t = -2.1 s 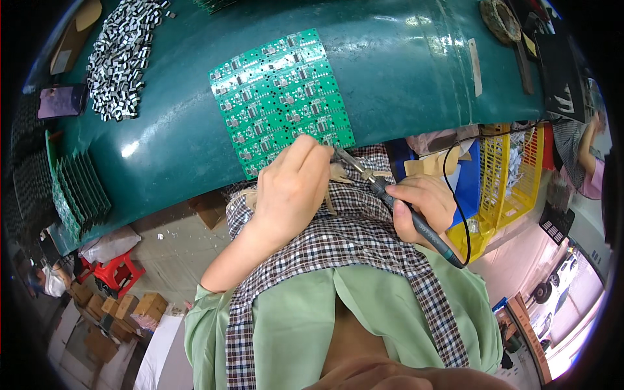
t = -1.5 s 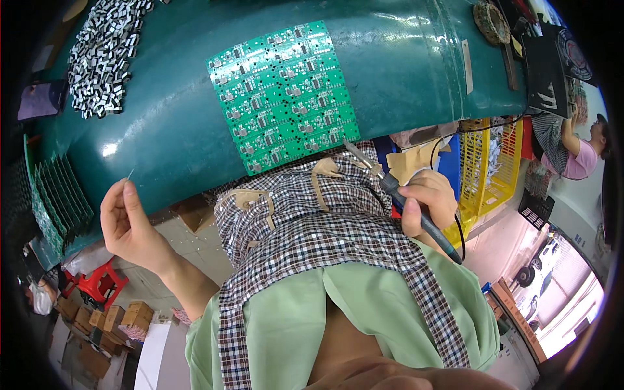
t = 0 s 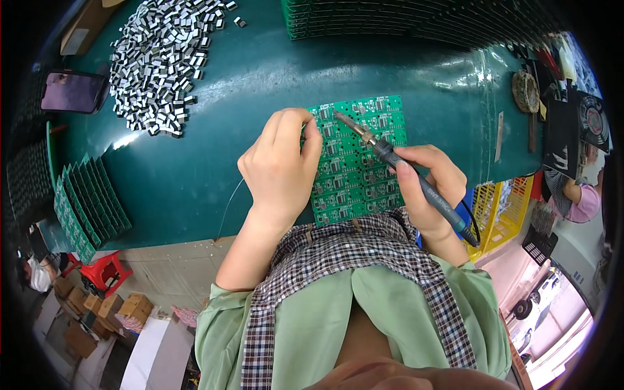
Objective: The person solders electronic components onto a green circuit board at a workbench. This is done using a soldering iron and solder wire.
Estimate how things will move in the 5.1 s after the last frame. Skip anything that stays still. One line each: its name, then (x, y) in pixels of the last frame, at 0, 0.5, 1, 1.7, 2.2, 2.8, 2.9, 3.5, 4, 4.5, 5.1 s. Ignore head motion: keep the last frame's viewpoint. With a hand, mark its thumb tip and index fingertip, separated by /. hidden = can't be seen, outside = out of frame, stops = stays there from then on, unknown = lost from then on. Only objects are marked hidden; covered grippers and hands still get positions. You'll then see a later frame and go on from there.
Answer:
soldering iron: (402, 168) (395, 171) (400, 188) (394, 198) (399, 196) (401, 204) (401, 205) (392, 209) (400, 215) (394, 216) (401, 222)
thin solder wire: (232, 197) (236, 198) (242, 205) (250, 207) (255, 211) (256, 218) (256, 219) (262, 216) (267, 218) (272, 220) hidden
left hand: (306, 127)/(303, 123) (311, 129)/(311, 124) (317, 144)/(317, 136) (322, 147)/(323, 140) (318, 150)/(320, 142) (321, 162)/(324, 155) (321, 161)/(324, 155) (326, 163)/(326, 156) (324, 172)/(328, 164) (332, 167)/(333, 161) (329, 178)/(334, 172)
right hand: (395, 163)/(401, 150) (386, 170)/(393, 155) (396, 186)/(401, 172) (386, 197)/(392, 183) (393, 195)/(399, 182) (396, 204)/(402, 192) (395, 204)/(400, 192) (385, 209)/(391, 197) (395, 213)/(400, 203) (388, 216)/(394, 205) (397, 220)/(401, 211)

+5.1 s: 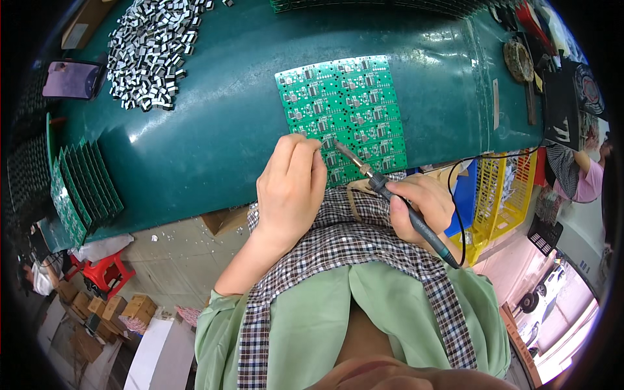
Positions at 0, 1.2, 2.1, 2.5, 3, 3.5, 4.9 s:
soldering iron: (393, 197) (386, 198) (389, 211) (387, 215) (392, 223) (388, 224) (445, 133)
left hand: (314, 154)/(317, 145) (316, 154)/(316, 147) (317, 167)/(319, 161) (323, 167)/(323, 162) (318, 177)/(321, 172) (326, 177)/(327, 173) (306, 191)/(290, 174)
right hand: (389, 195)/(392, 184) (381, 196)/(385, 185) (385, 209)/(388, 199) (382, 213)/(385, 202) (388, 220)/(390, 211) (384, 221)/(385, 213) (419, 147)/(428, 130)

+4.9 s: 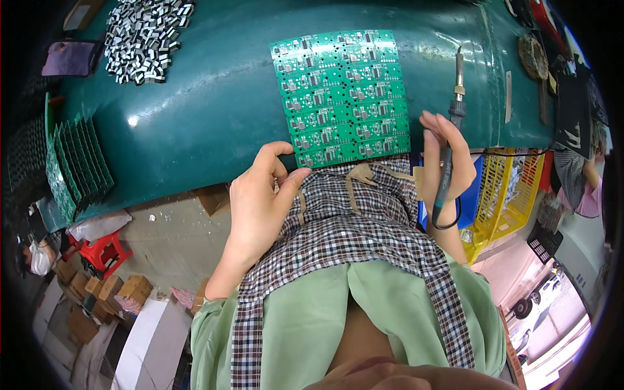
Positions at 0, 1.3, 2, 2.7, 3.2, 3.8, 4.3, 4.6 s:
soldering iron: (455, 119) (482, 153) hidden hidden hidden hidden (522, 138) (433, 112)
green circuit board panel: (342, 97) (57, 172) (73, 152) (73, 168) (68, 155) (71, 146) (51, 179) (51, 179)
green circuit board panel: hidden hidden hidden hidden hidden outside (427, 140) (350, 146)
left hand: (304, 172)/(287, 152) (63, 227)/(60, 217) (68, 191)/(71, 184) (71, 186)/(76, 180) (58, 186)/(65, 181) (64, 179)/(69, 176) (74, 258)/(70, 241) (241, 175)/(241, 151)
right hand: (427, 132)/(437, 114) (462, 151)/(474, 135) unknown

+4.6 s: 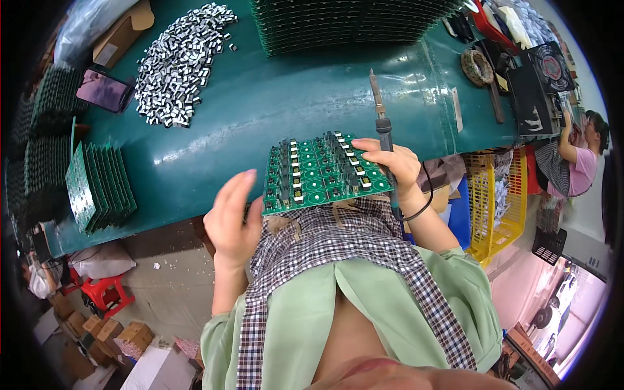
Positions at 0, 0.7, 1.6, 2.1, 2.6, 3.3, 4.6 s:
soldering iron: (385, 136) (383, 132) (396, 133) (390, 137) (391, 150) (387, 154) hidden
green circuit board panel: (327, 174) (320, 173) (333, 170) (328, 177) (329, 187) stops
left hand: (245, 201)/(246, 178) (258, 192)/(263, 174) (276, 197)/(282, 176) (273, 203)/(279, 185) (276, 191)/(287, 167) (291, 159)/(289, 153) (299, 185)/(299, 176)
right hand: (363, 156)/(367, 151) (361, 154)/(364, 148) (371, 155)/(373, 147) (368, 160)/(372, 153) (369, 172)/(373, 164) (365, 173)/(370, 169) unknown

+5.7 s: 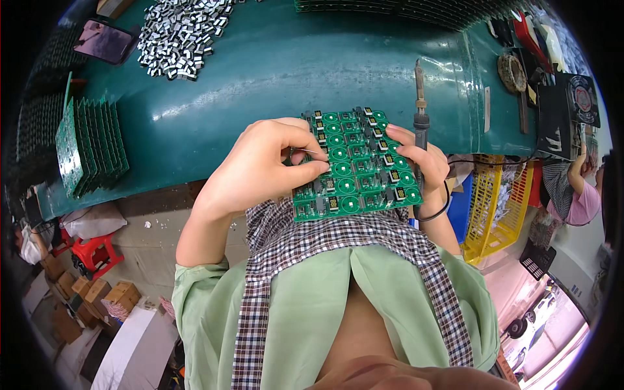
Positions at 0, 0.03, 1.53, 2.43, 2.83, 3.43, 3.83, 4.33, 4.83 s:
soldering iron: (421, 133) (421, 133) (416, 122) (416, 134) (419, 130) (423, 102) (421, 112) (433, 113) (426, 112)
green circuit board panel: (355, 164) (355, 164) (346, 154) (347, 161) (348, 161) (335, 102) stops
left hand: (314, 172)/(319, 160) (313, 171)/(317, 159) (280, 150)/(280, 146) (280, 160)/(283, 157) (281, 159)/(283, 156) (290, 109)/(279, 106) (246, 127)/(246, 131) (236, 28)/(240, 19) (343, 71)/(344, 64)
right hand: (393, 150)/(401, 144) (393, 150)/(401, 144) (389, 137)/(398, 133) (394, 157)/(398, 153) (391, 150)/(401, 143) (387, 115)/(403, 97) (394, 125)/(402, 109) (464, 150)/(438, 105) (420, 109)/(422, 98)

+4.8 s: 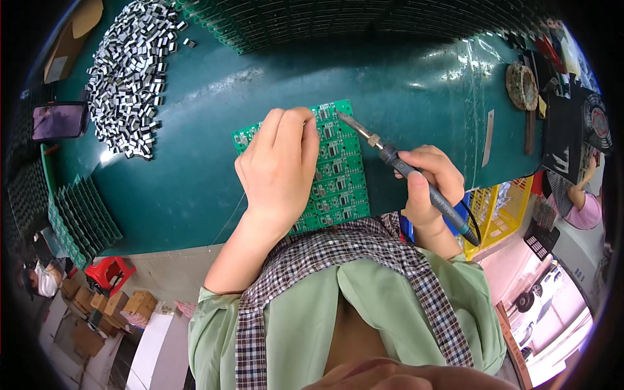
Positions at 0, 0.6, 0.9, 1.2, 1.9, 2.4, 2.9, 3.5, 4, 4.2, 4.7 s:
soldering iron: (408, 173) (398, 171) (393, 178) (411, 192) (396, 191) (404, 208) (397, 207) (401, 213) (396, 214) (402, 221) (397, 220)
thin solder wire: (235, 209) (238, 209) (238, 209) (237, 224) (242, 221) (246, 230) (250, 231) (252, 233) stops
left hand: (307, 123)/(306, 119) (307, 125)/(308, 118) (312, 129)/(315, 120) (309, 141)/(312, 132) (317, 145)/(320, 136) (316, 159)/(318, 151) (320, 163)/(323, 153) (318, 166)/(322, 161) (320, 167)/(324, 158) (320, 175)/(323, 168) (321, 175)/(327, 168)
right hand: (401, 169)/(405, 154) (392, 165)/(395, 154) (386, 173)/(392, 161) (410, 184)/(410, 176) (395, 185)/(397, 178) (406, 202)/(405, 192) (396, 205)/(396, 195) (402, 209)/(402, 201) (396, 211)/(398, 201) (404, 215)/(403, 208) (397, 216)/(397, 208)

